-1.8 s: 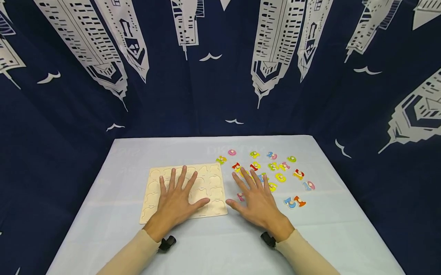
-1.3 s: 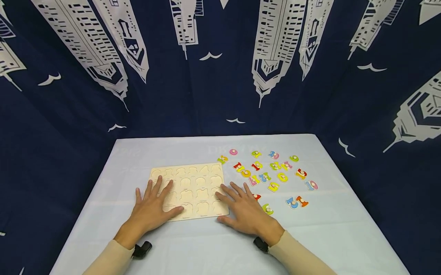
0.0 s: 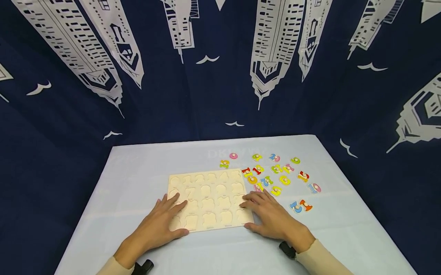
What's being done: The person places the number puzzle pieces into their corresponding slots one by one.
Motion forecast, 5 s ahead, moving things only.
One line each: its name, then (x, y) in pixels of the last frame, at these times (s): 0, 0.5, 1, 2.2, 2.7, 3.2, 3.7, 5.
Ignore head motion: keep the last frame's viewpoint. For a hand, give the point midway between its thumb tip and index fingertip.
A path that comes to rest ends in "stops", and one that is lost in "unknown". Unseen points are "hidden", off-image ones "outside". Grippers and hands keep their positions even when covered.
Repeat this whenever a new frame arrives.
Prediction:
pink number 0 piece: (234, 156) (234, 156) (234, 156) (213, 164) (183, 178) (173, 182) stops
left hand: (193, 217) (191, 217) (190, 217) (182, 216) stops
right hand: (247, 216) (248, 185) (240, 157) (217, 163) (188, 177) (178, 181) (178, 181) (266, 184)

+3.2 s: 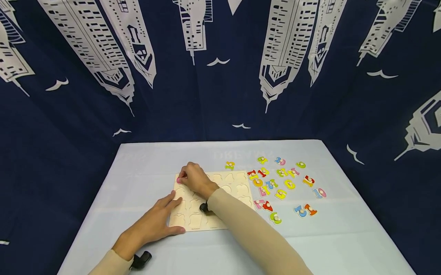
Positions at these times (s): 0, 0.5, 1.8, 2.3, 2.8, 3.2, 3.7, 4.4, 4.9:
orange number 1 piece: (311, 210) (311, 210) (311, 210) (311, 210) (310, 209) (307, 201) (280, 188) (216, 180) (194, 180)
right hand: (184, 180) (185, 180) (272, 187) (312, 205) (312, 209) (309, 200) (281, 187) (219, 177) (197, 178)

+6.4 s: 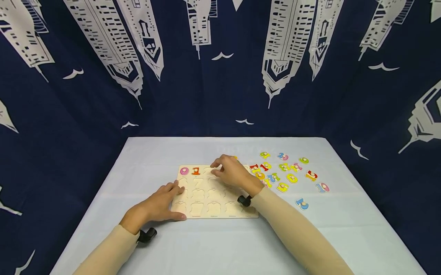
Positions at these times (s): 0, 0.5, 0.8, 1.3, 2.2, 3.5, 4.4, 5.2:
blue number 2 piece: (302, 204) (302, 204) (302, 204) (302, 204) (301, 202) (254, 182) (212, 172) (208, 170)
right hand: (216, 170) (244, 176) (266, 181) (292, 192) (306, 204) (259, 180) (217, 170) (212, 169)

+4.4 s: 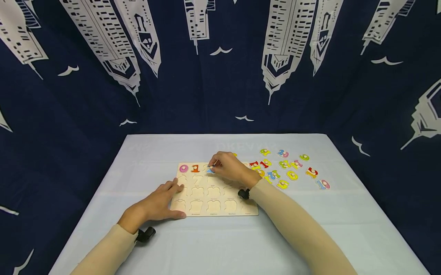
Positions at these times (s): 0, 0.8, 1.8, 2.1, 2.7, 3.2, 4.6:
right hand: (216, 168) (211, 167) (220, 165) (235, 166) (267, 180) (279, 201) (281, 209)

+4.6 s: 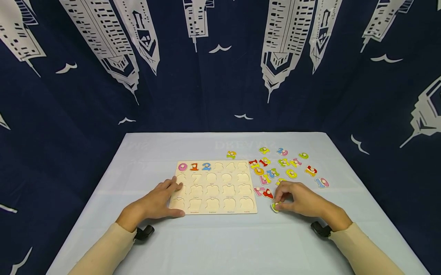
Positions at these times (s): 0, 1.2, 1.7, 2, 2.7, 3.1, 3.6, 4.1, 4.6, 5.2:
green number 3 piece: (276, 206) (257, 182) (233, 170) (223, 167) (219, 167) stops
right hand: (280, 207) (258, 181) (237, 169) (227, 166) (222, 166) (231, 163) (259, 182) (272, 197) (273, 197) (268, 190)

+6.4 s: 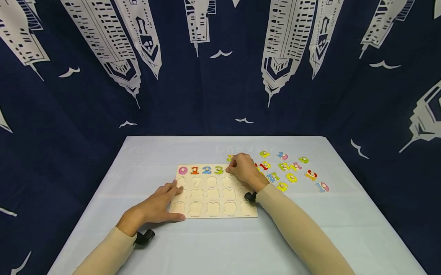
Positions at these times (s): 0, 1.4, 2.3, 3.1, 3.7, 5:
yellow number 5 piece: (282, 186) hidden (282, 187) (273, 182) (244, 171) (243, 170)
right hand: (233, 169) (248, 165) (284, 185) (279, 182) (249, 170) (255, 163)

